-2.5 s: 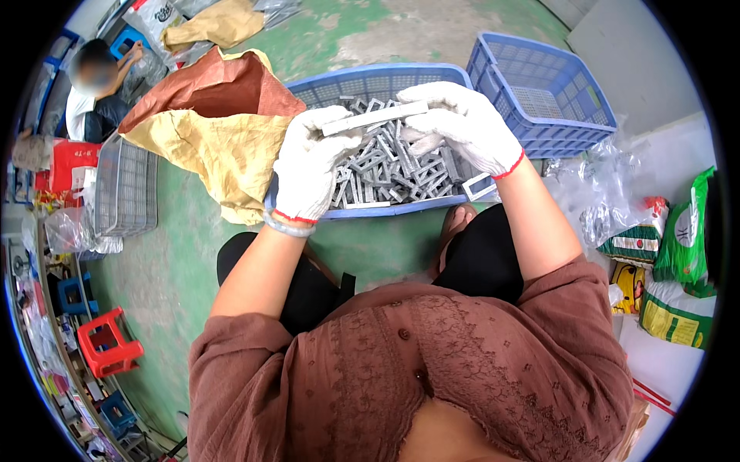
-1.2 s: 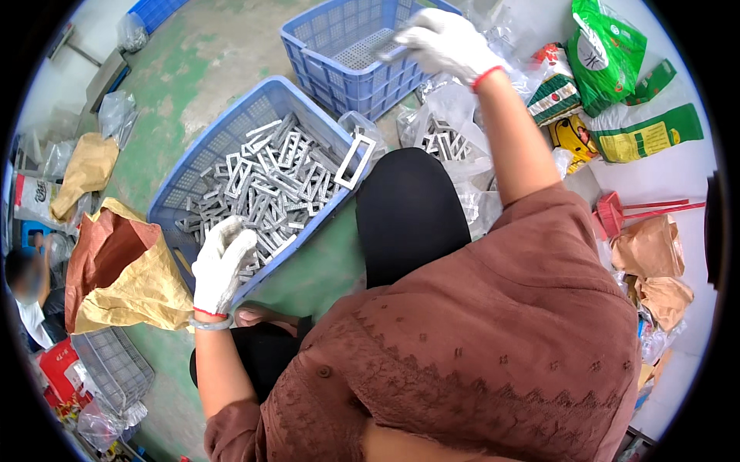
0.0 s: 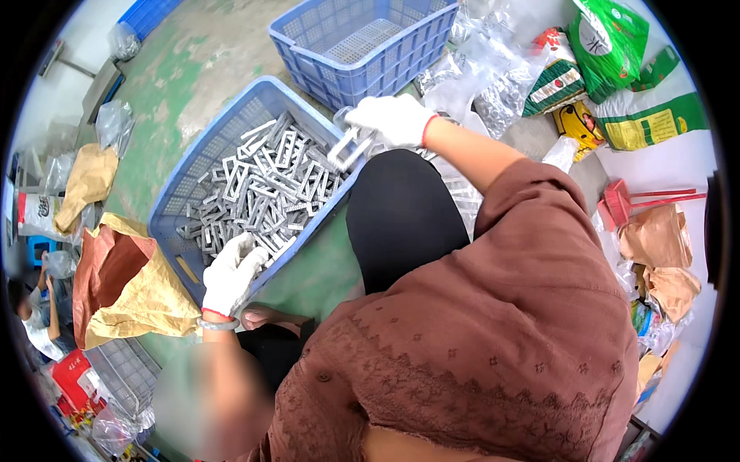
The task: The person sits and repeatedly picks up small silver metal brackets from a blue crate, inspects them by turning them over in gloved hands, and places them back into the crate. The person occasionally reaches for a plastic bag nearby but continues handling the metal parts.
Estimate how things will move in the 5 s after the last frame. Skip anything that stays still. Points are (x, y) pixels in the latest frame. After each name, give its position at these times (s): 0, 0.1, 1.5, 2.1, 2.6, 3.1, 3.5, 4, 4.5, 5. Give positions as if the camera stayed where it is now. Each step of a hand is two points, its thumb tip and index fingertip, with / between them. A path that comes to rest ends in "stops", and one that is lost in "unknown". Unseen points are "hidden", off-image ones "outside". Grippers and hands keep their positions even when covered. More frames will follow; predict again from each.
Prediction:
silver metal bracket: hidden hidden hidden hidden (204, 198) (220, 230) (219, 224) (206, 224) (216, 219) (216, 220)
silver metal bracket: hidden hidden hidden hidden (228, 201) (214, 210) (223, 194) (219, 203) (230, 196) (223, 195)
silver metal bracket: hidden hidden hidden hidden (193, 171) (215, 188) (219, 169) (217, 170) (227, 158) (222, 159)
left hand: (264, 252)/(252, 240) (264, 251)/(252, 239) (235, 270)/(230, 270) (233, 270)/(229, 268) (208, 250)/(195, 223) (213, 249)/(189, 224) (203, 243)/(179, 227) (193, 242)/(165, 230) (206, 237)/(197, 217) (213, 242)/(198, 217)
right hand: (373, 137)/(354, 127) (388, 125)/(367, 109) (281, 241)/(264, 211) (267, 207)/(262, 197) (215, 189)/(196, 179) (233, 231)/(213, 205) (220, 141)/(210, 189) (212, 174)/(210, 186) stops

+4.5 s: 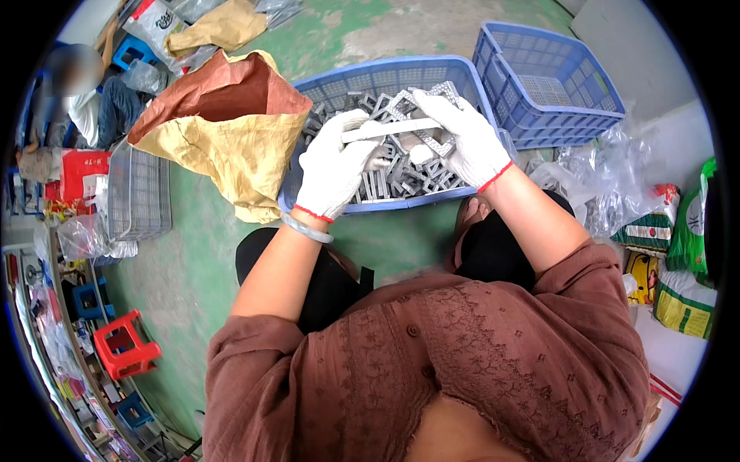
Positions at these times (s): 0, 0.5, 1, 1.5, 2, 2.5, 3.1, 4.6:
silver metal bracket: (391, 129) (394, 130) (394, 130) (395, 129) (371, 171) (364, 196) (368, 201) (365, 194)
silver metal bracket: (421, 122) (417, 117) (418, 105) (419, 93) (414, 121) (409, 147) (409, 140) (387, 169)
silver metal bracket: (443, 95) (441, 92) (444, 89) (448, 86) (435, 90) (419, 128) (417, 117) (425, 97)
left hand: (371, 136)/(367, 115) (378, 144)/(373, 116) (382, 150)/(372, 107) (390, 149)/(358, 87) (348, 105)/(358, 99) (379, 150)/(374, 104) (374, 146)/(376, 129) (357, 155)/(366, 129)
right hand: (426, 98)/(412, 99) (427, 99)/(413, 98) (426, 108)/(423, 102) (430, 114)/(422, 91) (432, 94)/(411, 95) (421, 103)/(393, 129) (429, 90)/(405, 124) (428, 138)/(426, 108)

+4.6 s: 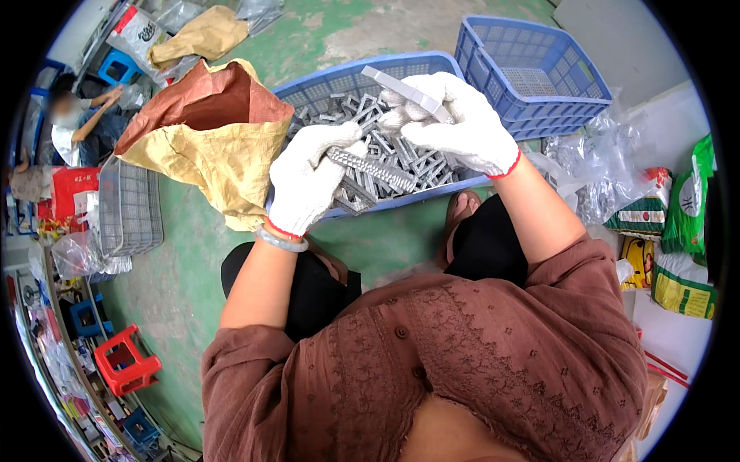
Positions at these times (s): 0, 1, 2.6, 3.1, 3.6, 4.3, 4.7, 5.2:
silver metal bracket: (351, 195) (357, 203) (269, 149) (184, 118) hidden hidden hidden hidden
silver metal bracket: (372, 169) (372, 161) (289, 84) (186, 101) hidden hidden hidden hidden
silver metal bracket: (407, 95) (383, 120) (302, 37) (202, 87) hidden hidden hidden hidden
left hand: (342, 157)/(350, 130) (347, 156)/(343, 114) (245, 64)/(254, 51) (182, 88)/(182, 84) (204, 111)/(197, 93) (313, 179)/(310, 165) (317, 185)/(314, 168) (321, 188)/(316, 174)
right hand: (412, 136)/(408, 106) (408, 125)/(384, 102) (401, 65)/(389, 88) (401, 87)/(398, 77) (397, 114)/(410, 115) (349, 141)/(331, 133) (346, 139)/(329, 132) (349, 128)/(343, 125)

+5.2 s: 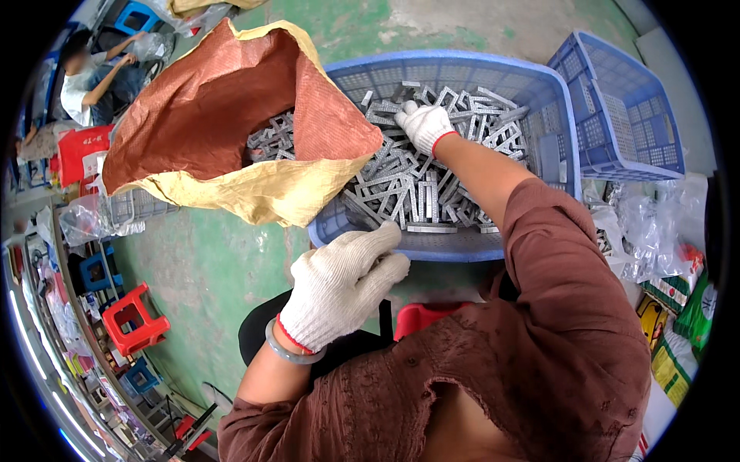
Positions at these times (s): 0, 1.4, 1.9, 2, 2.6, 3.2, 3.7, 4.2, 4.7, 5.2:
silver metal bracket: hidden (476, 165) (480, 179) (495, 187) (480, 177) (474, 169) (471, 167) (483, 185) (482, 202) (179, 72)
silver metal bracket: hidden (540, 236) (580, 227) (572, 228) (564, 240) (565, 240) (559, 230) (556, 227) (558, 225) (551, 215)
silver metal bracket: hidden (559, 131) (614, 145) (604, 141) (593, 143) (590, 148) (581, 140) (580, 140) (588, 134) (580, 123)
silver metal bracket: hidden (575, 112) (627, 121) (619, 113) (609, 108) (604, 110) (594, 104) (597, 107) (604, 108) (603, 98)
silver metal bracket: hidden (498, 280) (524, 275) (515, 279) (505, 286) (504, 286) (500, 275) (498, 277) (500, 268) (497, 266)
left hand: (400, 266)/(393, 240) (453, 195)/(458, 155) (423, 213)/(436, 161) (432, 216)/(445, 163) (430, 197)/(444, 153) (436, 196)/(448, 169) (439, 197)/(450, 166) (420, 201)/(442, 153) (455, 249)/(440, 147) (170, 87)/(141, 38)
right hand: (416, 125)/(408, 118) (579, 214)/(574, 203) (614, 213)/(592, 152) (607, 209)/(589, 154) (597, 213)/(584, 187) (598, 228)/(568, 152) (595, 215)/(564, 150) (595, 215)/(565, 149) (590, 199)/(581, 182) (597, 199)/(569, 137)

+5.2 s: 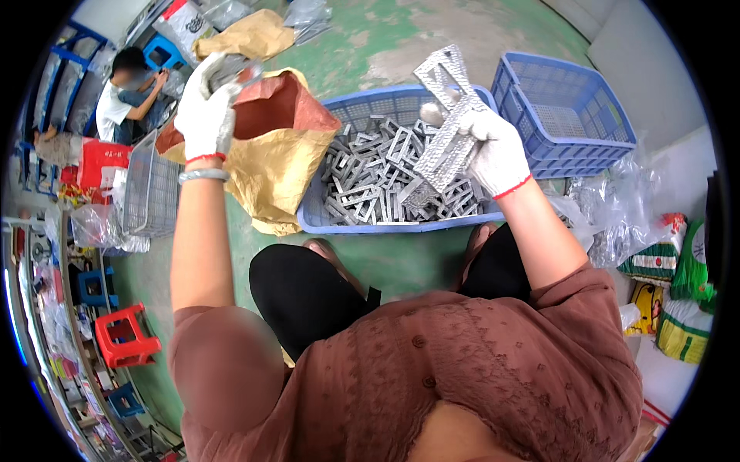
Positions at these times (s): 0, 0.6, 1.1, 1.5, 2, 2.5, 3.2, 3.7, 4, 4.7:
silver metal bracket: (449, 146) (429, 150) (425, 123) (417, 118) (403, 123) (382, 121) hidden hidden hidden hidden
silver metal bracket: (445, 84) (441, 88) (449, 113) (451, 114) (449, 116) (442, 115) (443, 109) (440, 126) (432, 122) (426, 109)
silver metal bracket: (454, 66) (456, 69) (450, 86) (448, 83) (442, 83) (436, 83) (434, 76) (414, 95) (424, 101) (438, 132)
silver metal bracket: (422, 188) (452, 170) (433, 183) (437, 188) (438, 190) (436, 192) (441, 189) (457, 215) (444, 214) (438, 207)
left hand: (233, 86)/(220, 55) (426, 189)/(390, 124) (397, 154)/(398, 119) (397, 148)/(389, 117) (362, 127)/(377, 111) (336, 126)/(354, 120) (262, 75)/(241, 71) (381, 137)/(403, 97) (374, 129)/(394, 94) (384, 123)/(384, 115)
right hand: (474, 123)/(446, 97) (462, 111)/(443, 107) (487, 81)/(453, 103) (490, 83)/(451, 97) (485, 83)/(438, 90) (484, 85)/(448, 80) (484, 84)/(450, 76) (495, 82)/(419, 113) (476, 92)/(429, 89) (489, 83)/(417, 107)

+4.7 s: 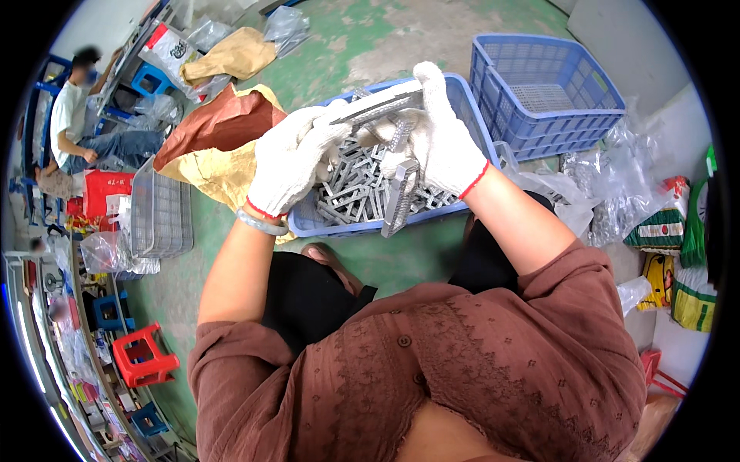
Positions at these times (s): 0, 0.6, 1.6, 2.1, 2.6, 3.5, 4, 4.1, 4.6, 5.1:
silver metal bracket: (375, 105) (376, 115) (358, 118) (295, 98) hidden hidden hidden hidden hidden hidden
silver metal bracket: (390, 125) (383, 126) (388, 137) (379, 130) (376, 129) (348, 131) (352, 138) (352, 139) (353, 139) (357, 142)
silver metal bracket: (400, 198) (403, 202) (407, 204) (411, 202) (410, 200) (408, 180) stops
left hand: (335, 126)/(339, 118) (358, 145)/(350, 131) (310, 122)/(330, 125) (261, 106)/(271, 113) (251, 100)/(274, 110) (315, 147)/(304, 107) (319, 157)/(304, 109) (319, 158)/(305, 111) (317, 161)/(303, 111) (313, 156)/(317, 123)
right hand: (431, 67)/(368, 104) (426, 71)/(375, 114) (410, 77)/(369, 108) (414, 89)/(382, 89) (406, 90)/(375, 96) (391, 134)/(374, 98) (394, 137)/(374, 97) (396, 137)/(375, 97) (392, 138)/(374, 99) (398, 139)/(383, 93)

